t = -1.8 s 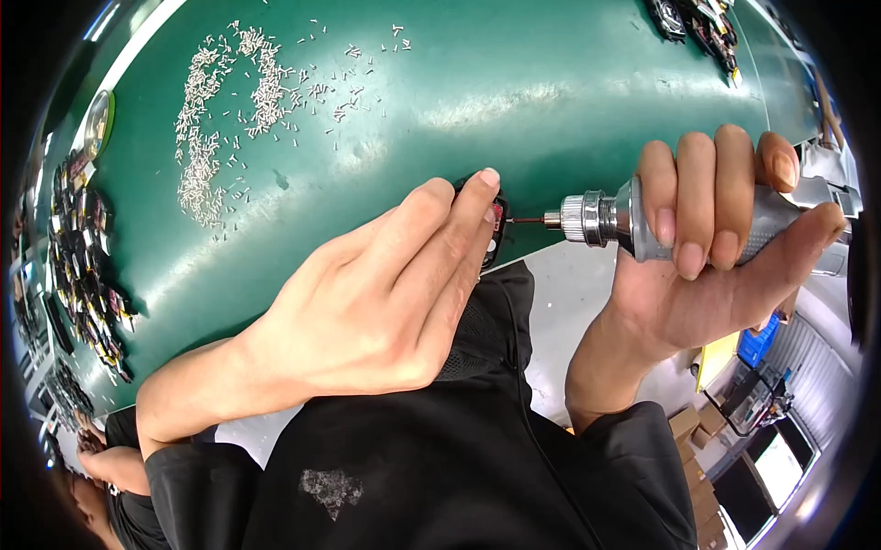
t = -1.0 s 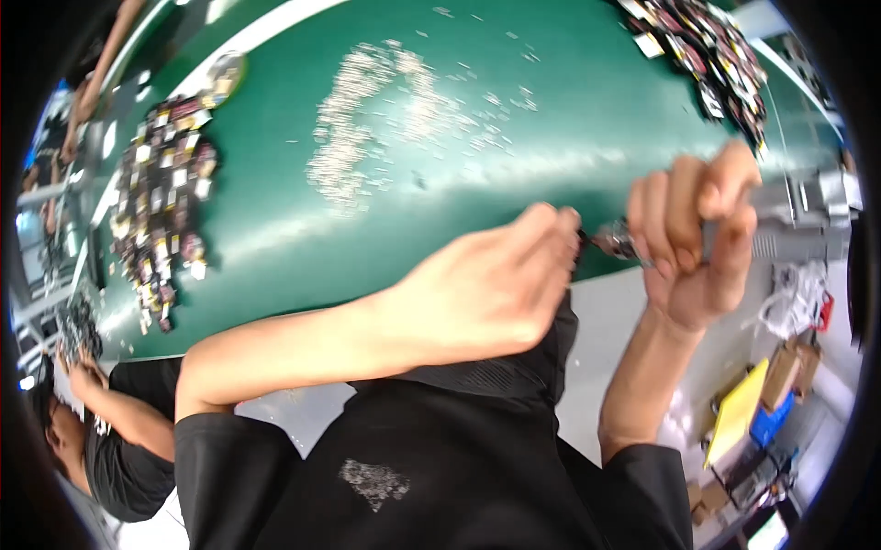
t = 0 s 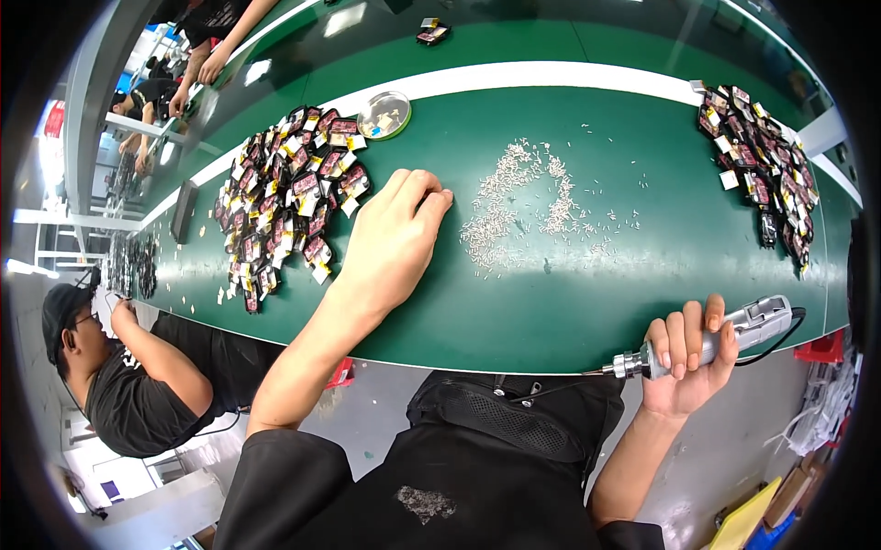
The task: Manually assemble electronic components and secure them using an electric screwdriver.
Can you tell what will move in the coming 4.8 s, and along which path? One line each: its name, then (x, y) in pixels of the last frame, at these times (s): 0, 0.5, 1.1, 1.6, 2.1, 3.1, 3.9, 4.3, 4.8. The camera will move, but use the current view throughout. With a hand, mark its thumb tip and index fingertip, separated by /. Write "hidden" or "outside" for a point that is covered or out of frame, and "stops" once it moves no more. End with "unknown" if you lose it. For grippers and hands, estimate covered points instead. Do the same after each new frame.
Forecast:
grey electric screwdriver: (702, 341) (707, 355) (702, 382) (711, 357) (705, 350) (686, 399) (666, 392) (691, 400) (683, 409)
small black electronic module: (432, 33) (432, 33) (432, 33) (432, 33) (432, 33) (645, 314) (645, 334) (639, 338) (636, 341)
tiny silver screw: hidden hidden (569, 363) (579, 338) (582, 344) (562, 404) hidden hidden hidden
left hand: (441, 211)/(443, 199) (510, 303)/(509, 313) (568, 360)/(572, 366) (573, 324)/(573, 321) (355, 67)/(337, 60) (578, 328)/(619, 303) (580, 355)/(619, 327) (581, 353)/(613, 329) (584, 362)/(615, 330)
right hand: (731, 321)/(714, 328) (756, 337)/(739, 339) (779, 372)/(760, 370) (778, 345)/(760, 342) (732, 328)/(715, 333) (702, 386)/(685, 392) (643, 376)/(629, 376) (688, 388)/(670, 378) (643, 401)/(636, 398)

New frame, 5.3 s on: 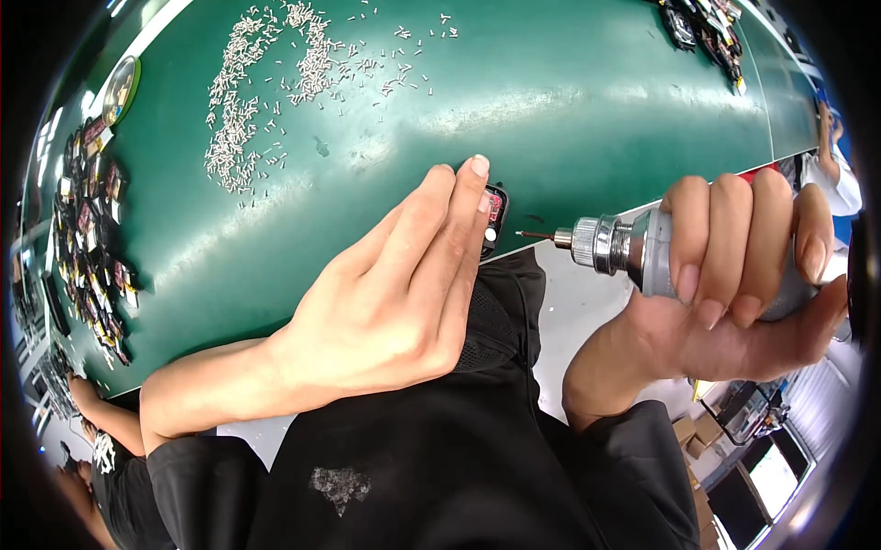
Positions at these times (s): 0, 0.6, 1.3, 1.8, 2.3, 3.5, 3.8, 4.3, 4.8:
grey electric screwdriver: (723, 254) (685, 198) (733, 216) (646, 174) (641, 182) (684, 267) (662, 265) (681, 221) (709, 224)
small black electronic module: (491, 217) (497, 221) (471, 222) hidden hidden hidden hidden hidden hidden
tiny silver screw: hidden hidden hidden hidden hidden (385, 288) (398, 297) (450, 263) (485, 247)
left hand: (422, 244)/(459, 201) (432, 262)/(456, 211) (426, 272)/(443, 203) (78, 240)/(57, 222) (213, 104)/(209, 89) (373, 280)/(392, 287) (379, 287)/(406, 298) (425, 246)/(432, 258) (476, 243)/(487, 229)
right hand: (846, 302)/(808, 273) (823, 197)/(761, 186) (787, 223)/(740, 184) (686, 140)/(646, 151) (684, 147)/(651, 159) (829, 237)/(804, 219) (811, 232)/(784, 211) (789, 188)/(759, 184) (741, 192)/(722, 198)

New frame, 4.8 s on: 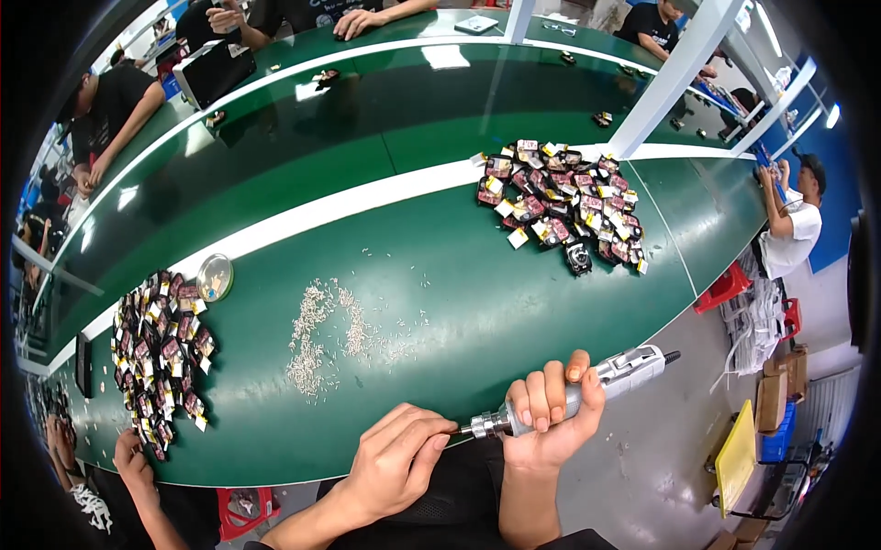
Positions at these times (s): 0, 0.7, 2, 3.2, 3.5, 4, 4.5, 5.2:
grey electric screwdriver: (571, 396) (574, 374) (572, 386) (561, 423) (599, 417) (596, 391) (587, 391) (617, 381)
small black electronic module: (497, 166) (492, 170) (485, 293) (515, 398) (510, 404) (507, 403) (511, 407) (247, 383)
tiny silver screw: (441, 429) (464, 420) (464, 431) (500, 441) (507, 442) (511, 402) hidden hidden
left hand: (440, 429)/(443, 421) (488, 196)/(491, 175) (475, 301)/(484, 277) (476, 424)/(503, 396) (469, 435)/(495, 404) (467, 430)/(489, 403) (479, 436)/(497, 406) (269, 386)/(249, 350)
right hand: (596, 368)/(577, 379) (581, 354)/(567, 362) (590, 360)/(575, 369) (547, 417)/(537, 421) (638, 403)/(618, 408) (652, 365)/(623, 368) (641, 369)/(603, 379) (651, 372)/(626, 362)

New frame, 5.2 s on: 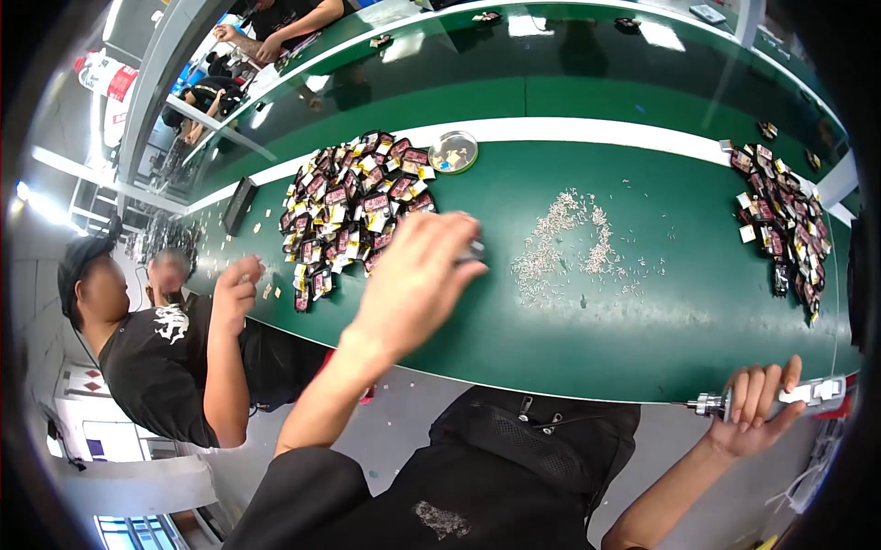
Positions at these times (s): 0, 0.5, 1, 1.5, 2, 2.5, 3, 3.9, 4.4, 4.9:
grey electric screwdriver: (774, 400) (736, 373) (736, 375) (734, 380) (725, 409) (745, 404) (759, 421) (735, 433) (706, 417) (709, 413)
small black electronic module: (767, 131) (767, 131) (767, 131) (767, 131) (767, 131) (767, 131) (767, 131) (725, 348) (717, 363) (711, 357)
tiny silver screw: hidden hidden hidden (563, 267) (611, 388) (643, 383) (667, 398) (648, 422) hidden hidden
left hand: (473, 269)/(475, 224) (515, 213)/(523, 200) (511, 196)/(508, 191) (546, 275)/(551, 268) (609, 380)/(615, 391) (616, 383)/(618, 384) (673, 368)/(686, 361) (668, 342)/(688, 334) (645, 369)/(674, 355) (636, 377)/(669, 357)
right hand: (800, 403)/(786, 385) (762, 355)/(745, 355) (763, 358)/(746, 360) (766, 361)/(748, 364) (796, 395)/(776, 389) (791, 400)/(771, 395) (787, 415)/(776, 412) (760, 423)/(748, 421) (702, 399)/(688, 399) (724, 405)/(707, 404)

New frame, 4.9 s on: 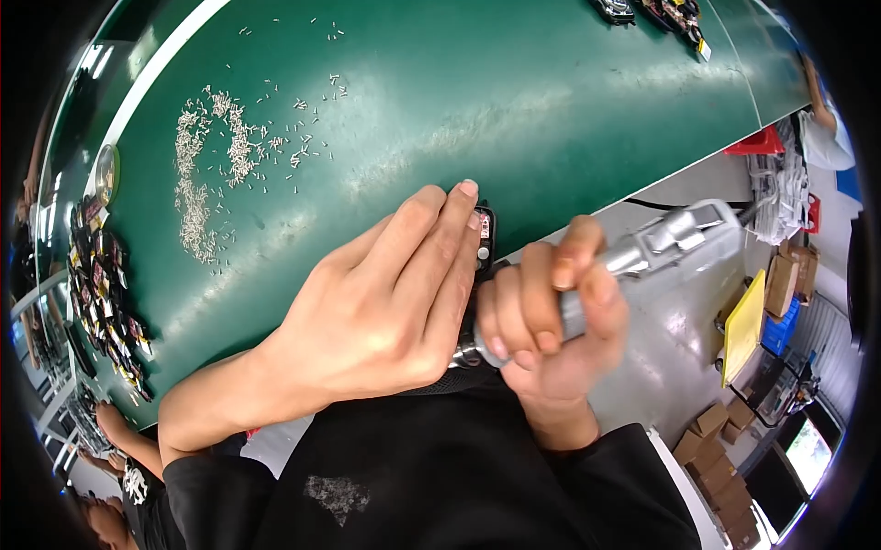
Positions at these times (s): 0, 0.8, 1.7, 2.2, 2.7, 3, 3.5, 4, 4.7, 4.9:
grey electric screwdriver: (585, 291) (663, 201) (652, 198) (590, 201) (600, 211) (571, 241) (561, 346) (568, 333) (632, 253) (647, 223)
small black electronic module: (483, 239) (463, 232) (105, 284) hidden hidden hidden hidden hidden hidden hidden
tiny silver screw: hidden hidden hidden hidden hidden (297, 276) (342, 356) (336, 353) (382, 307) (407, 286)
left hand: (433, 263)/(461, 214) (431, 278)/(461, 227) (122, 303)/(90, 271) (179, 214)/(170, 198) (167, 241)/(161, 244) (285, 294)/(277, 288) (329, 351)/(348, 350) (364, 320)/(353, 326) (388, 291)/(393, 266) (217, 236)/(221, 223)
right hand: (613, 264)/(575, 274) (802, 172)/(724, 168) (733, 190)/(672, 156) (646, 149)/(603, 161) (652, 157)/(612, 173) (678, 147)/(633, 169) (808, 299)/(743, 280) (790, 275)/(718, 301) (757, 186)/(715, 186) (732, 163)/(706, 163)

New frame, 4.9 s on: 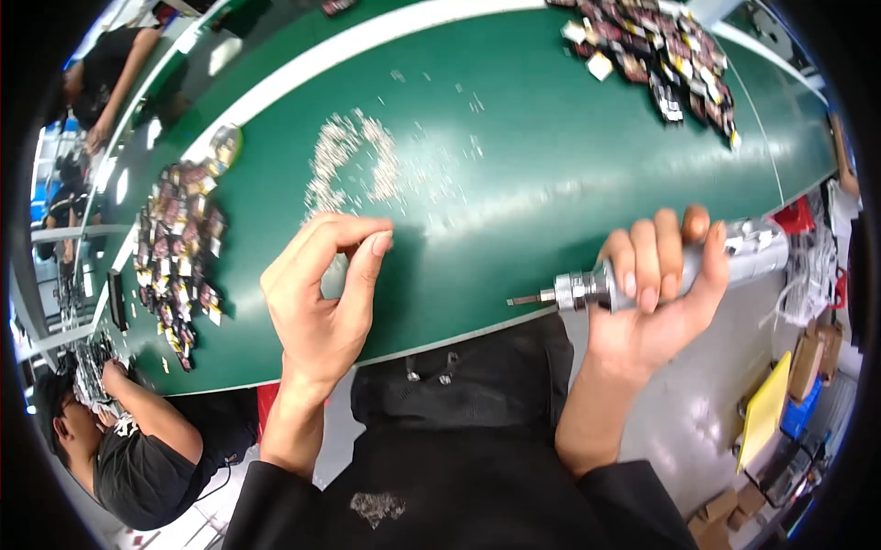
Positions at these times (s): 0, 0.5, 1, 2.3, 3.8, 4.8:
grey electric screwdriver: (668, 271) (639, 251) (653, 283) (692, 315) (688, 263) (639, 253)
small black electronic module: (337, 5) (336, 13) (552, 187) (574, 270) (259, 294) hidden
tiny silver screw: (511, 301) (497, 302) (516, 341) hidden hidden hidden
left hand: (377, 233)/(378, 225) (348, 22)/(323, 11) (500, 202)/(543, 164) (506, 315)/(543, 273) (313, 293)/(312, 240) (303, 164)/(299, 164)
right hand: (724, 230)/(702, 230) (658, 219)/(639, 228) (670, 255)/(650, 266) (745, 311)/(707, 306) (734, 245)/(697, 230) (670, 219)/(640, 229)

